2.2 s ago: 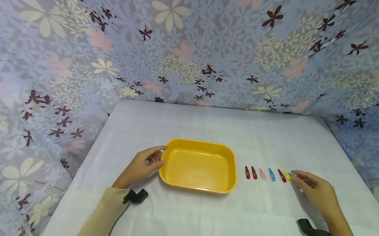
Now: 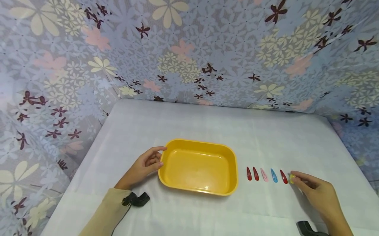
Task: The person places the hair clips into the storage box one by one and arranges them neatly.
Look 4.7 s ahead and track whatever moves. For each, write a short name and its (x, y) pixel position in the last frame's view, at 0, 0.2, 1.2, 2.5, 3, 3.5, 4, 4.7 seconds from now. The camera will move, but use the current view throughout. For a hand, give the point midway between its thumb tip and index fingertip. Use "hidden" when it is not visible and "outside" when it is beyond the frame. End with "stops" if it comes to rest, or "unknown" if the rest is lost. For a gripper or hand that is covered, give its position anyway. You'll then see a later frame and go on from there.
yellow hair clip: (291, 179) (291, 177) (238, 159) (179, 161) (170, 167) hidden hidden (169, 167)
right hand: (295, 174) (293, 172) (242, 156) (183, 160) (175, 165) (175, 166) (172, 164) (208, 144)

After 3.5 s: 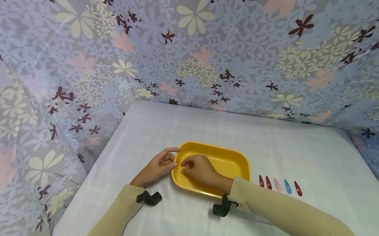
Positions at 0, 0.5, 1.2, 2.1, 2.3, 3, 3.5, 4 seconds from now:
right hand: (187, 168) (185, 167) (223, 149) (296, 167) (303, 170) (302, 183) (300, 186) (299, 187)

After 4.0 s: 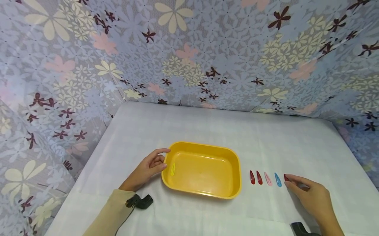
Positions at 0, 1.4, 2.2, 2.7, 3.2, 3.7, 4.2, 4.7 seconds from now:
red hair clip: (287, 180) (289, 179) (284, 172) (277, 165) (276, 163) (273, 161) (269, 159) (260, 161)
right hand: (290, 178) (293, 173) (289, 167) (282, 160) (279, 157) (278, 155) (275, 156) (266, 157)

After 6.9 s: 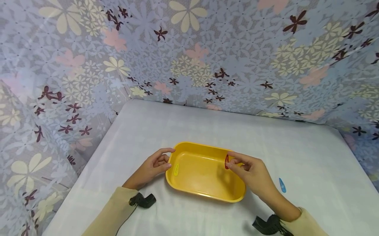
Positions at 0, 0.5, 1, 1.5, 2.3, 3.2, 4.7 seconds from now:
red hair clip: (227, 162) (215, 162) (199, 167) (190, 168) (183, 171) stops
right hand: (231, 158) (218, 159) (203, 164) (194, 165) (186, 168) (187, 170) (309, 165)

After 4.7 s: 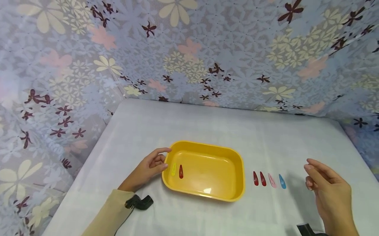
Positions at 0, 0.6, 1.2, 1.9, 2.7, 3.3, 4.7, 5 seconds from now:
blue hair clip: (282, 182) (282, 182) (282, 181) (283, 180) (285, 179) (283, 180) (278, 171) (273, 168)
right hand: (309, 160) (290, 177) (284, 179) (286, 178) (287, 178) (287, 176) (283, 169) (278, 166)

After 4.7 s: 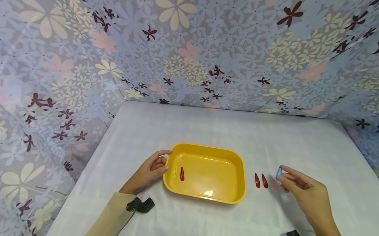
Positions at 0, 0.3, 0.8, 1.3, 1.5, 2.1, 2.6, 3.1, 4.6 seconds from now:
blue hair clip: (279, 173) (274, 170) (266, 167) (254, 165) (250, 163) (234, 164) (222, 163) (209, 164) (192, 173)
right hand: (284, 171) (279, 168) (271, 165) (257, 162) (253, 161) (238, 161) (225, 163) (213, 163) (194, 173)

